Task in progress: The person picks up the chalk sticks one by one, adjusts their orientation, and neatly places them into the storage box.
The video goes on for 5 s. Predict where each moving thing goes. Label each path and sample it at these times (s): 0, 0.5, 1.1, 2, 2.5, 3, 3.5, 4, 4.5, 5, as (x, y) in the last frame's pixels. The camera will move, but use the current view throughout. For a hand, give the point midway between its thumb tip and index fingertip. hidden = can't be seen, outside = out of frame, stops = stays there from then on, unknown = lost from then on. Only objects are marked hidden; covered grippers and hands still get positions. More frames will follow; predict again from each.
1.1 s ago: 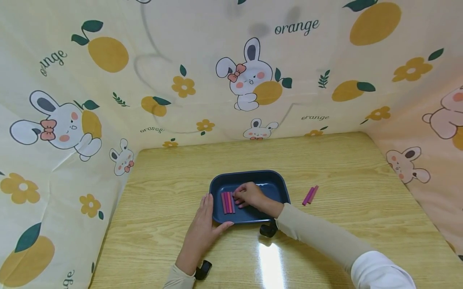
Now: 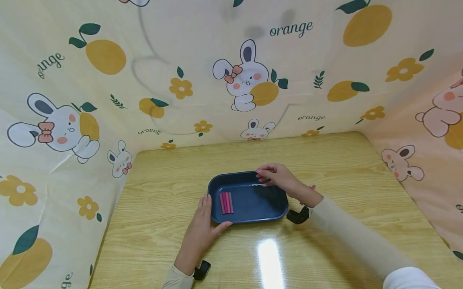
right hand: (262, 171) (289, 170) (311, 180) (315, 197) (313, 200) (315, 201) (316, 204) (316, 205) (315, 203) (314, 199)

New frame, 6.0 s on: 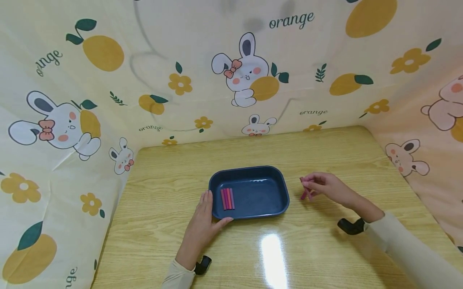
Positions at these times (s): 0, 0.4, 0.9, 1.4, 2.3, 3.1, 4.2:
dusty pink chalk stick: (307, 189) (303, 187) (293, 188) (285, 188) (266, 187) (254, 189) (240, 193)
right hand: (309, 183) (305, 181) (294, 181) (287, 179) (269, 180) (257, 182) (243, 188)

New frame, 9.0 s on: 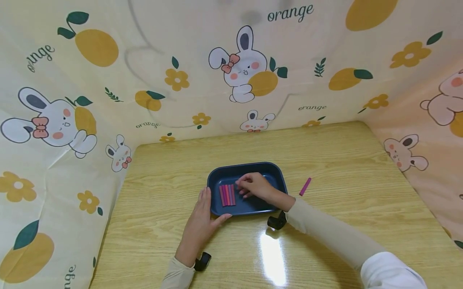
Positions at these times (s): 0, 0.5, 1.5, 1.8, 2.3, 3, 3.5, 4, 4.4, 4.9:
right hand: (241, 184) (253, 176) (295, 174) (302, 179) (305, 188) (305, 194) (306, 194) (307, 194) (305, 193) (302, 192)

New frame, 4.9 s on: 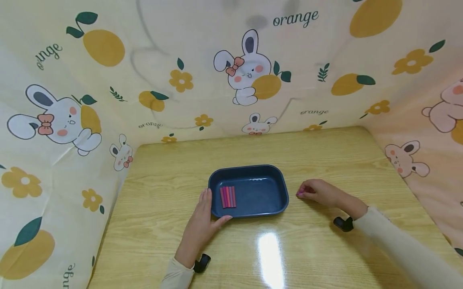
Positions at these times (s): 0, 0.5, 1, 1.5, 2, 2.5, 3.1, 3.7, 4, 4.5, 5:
magenta chalk stick: (301, 193) (300, 191) (300, 187) (295, 183) (288, 184) (274, 188) (259, 189) (250, 190) (246, 191) (240, 193) (238, 195)
right hand: (303, 195) (300, 189) (300, 180) (296, 175) (288, 175) (276, 179) (261, 180) (252, 182) (248, 183) (243, 185) (241, 186)

